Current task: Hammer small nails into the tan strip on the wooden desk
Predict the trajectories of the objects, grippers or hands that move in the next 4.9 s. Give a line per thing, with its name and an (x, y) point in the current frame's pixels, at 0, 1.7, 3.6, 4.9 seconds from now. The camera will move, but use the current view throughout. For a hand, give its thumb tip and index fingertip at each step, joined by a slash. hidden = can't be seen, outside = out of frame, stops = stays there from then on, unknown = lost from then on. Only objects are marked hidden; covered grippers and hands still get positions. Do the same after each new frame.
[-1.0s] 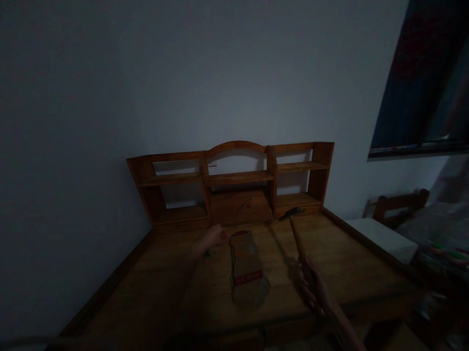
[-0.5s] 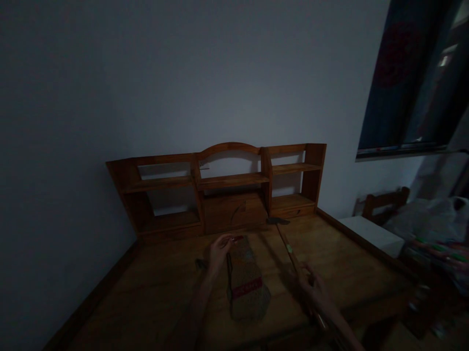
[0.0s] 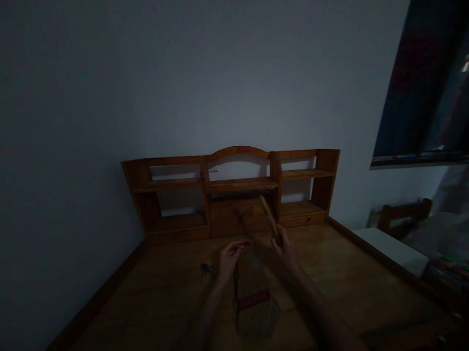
wooden-handled hammer: (270, 219) (272, 220) hidden (273, 234)

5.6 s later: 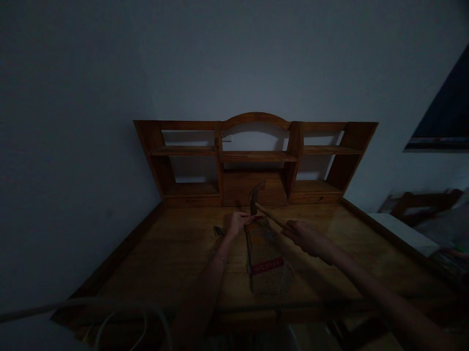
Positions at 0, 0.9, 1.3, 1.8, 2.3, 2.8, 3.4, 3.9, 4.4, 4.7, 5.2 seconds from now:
wooden-handled hammer: (274, 219) (278, 220) (277, 222) (275, 219) (278, 212) (287, 208) (286, 216) (277, 225) stops
right hand: (284, 231)/(288, 236) (287, 232)/(291, 237) (285, 233)/(289, 237) (284, 230)/(288, 236) (285, 225)/(291, 232) (293, 221)/(299, 229) (296, 229)/(300, 236) (285, 234)/(289, 240) stops

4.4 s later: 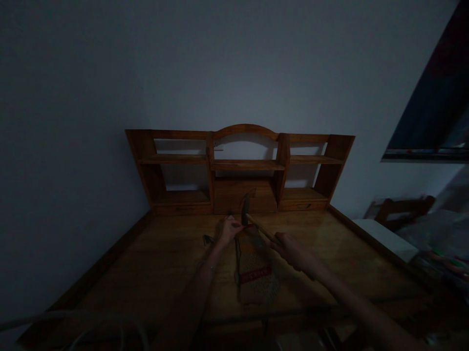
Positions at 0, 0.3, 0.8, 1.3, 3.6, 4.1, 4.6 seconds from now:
wooden-handled hammer: (265, 232) (264, 231) (266, 231) (266, 230) (286, 229) stops
right hand: (272, 242)/(276, 247) (272, 242)/(276, 249) (274, 243)/(277, 249) (275, 243)/(279, 249) (288, 237)/(288, 244) stops

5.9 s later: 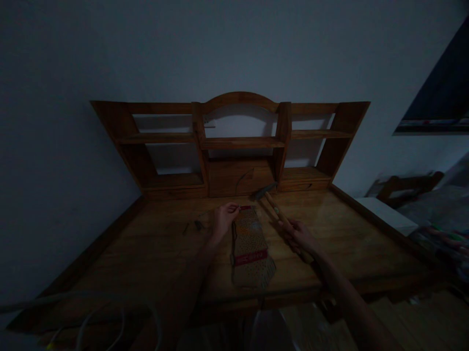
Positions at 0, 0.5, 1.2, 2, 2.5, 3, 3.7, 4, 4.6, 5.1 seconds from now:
wooden-handled hammer: (278, 213) (277, 212) (277, 212) (263, 212) (263, 220) (265, 208) (260, 214) (262, 210) (261, 210) (257, 217)
right hand: (283, 223)/(280, 228) (282, 223)/(280, 228) (283, 223)/(281, 229) (274, 226)/(281, 230) (271, 232)/(276, 239) (271, 224)/(278, 231) (268, 229)/(273, 236) (269, 226)/(274, 232) (267, 226)/(273, 232) (264, 233)/(268, 238)

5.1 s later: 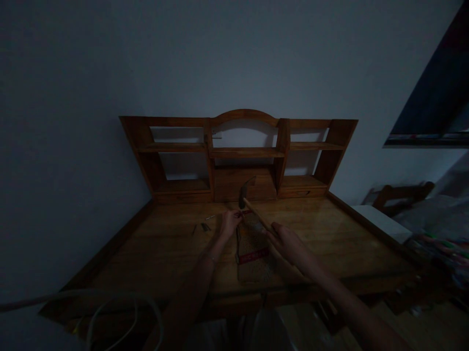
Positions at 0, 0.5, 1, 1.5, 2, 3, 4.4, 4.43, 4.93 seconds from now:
wooden-handled hammer: (260, 218) (265, 209) (267, 212) (265, 222) (263, 217) (262, 227) (269, 210) (269, 210) (263, 210)
right hand: (267, 233)/(270, 238) (272, 224)/(278, 232) (274, 227)/(279, 234) (272, 235)/(276, 241) (270, 231)/(274, 237) (268, 238)/(273, 243) (274, 223)/(277, 229) (273, 222)/(277, 228) (269, 223)/(274, 228)

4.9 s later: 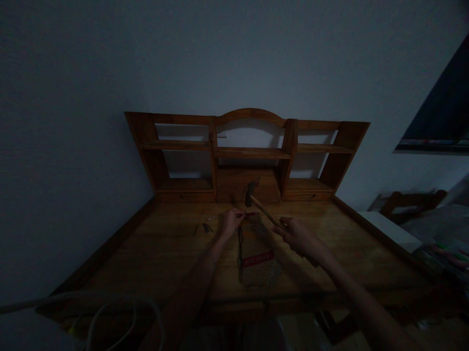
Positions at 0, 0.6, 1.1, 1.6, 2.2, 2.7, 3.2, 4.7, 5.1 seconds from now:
wooden-handled hammer: (267, 214) (263, 215) (266, 213) (286, 212) (287, 214) stops
left hand: (244, 215)/(246, 214) (244, 215)/(246, 215) (242, 215)/(246, 214) (241, 216)/(244, 209) (245, 218)/(249, 214) (245, 218)/(254, 213) (245, 222)/(257, 218) unknown
right hand: (274, 227)/(279, 232) (269, 227)/(273, 232) (270, 226)/(273, 233) (289, 224)/(288, 228) stops

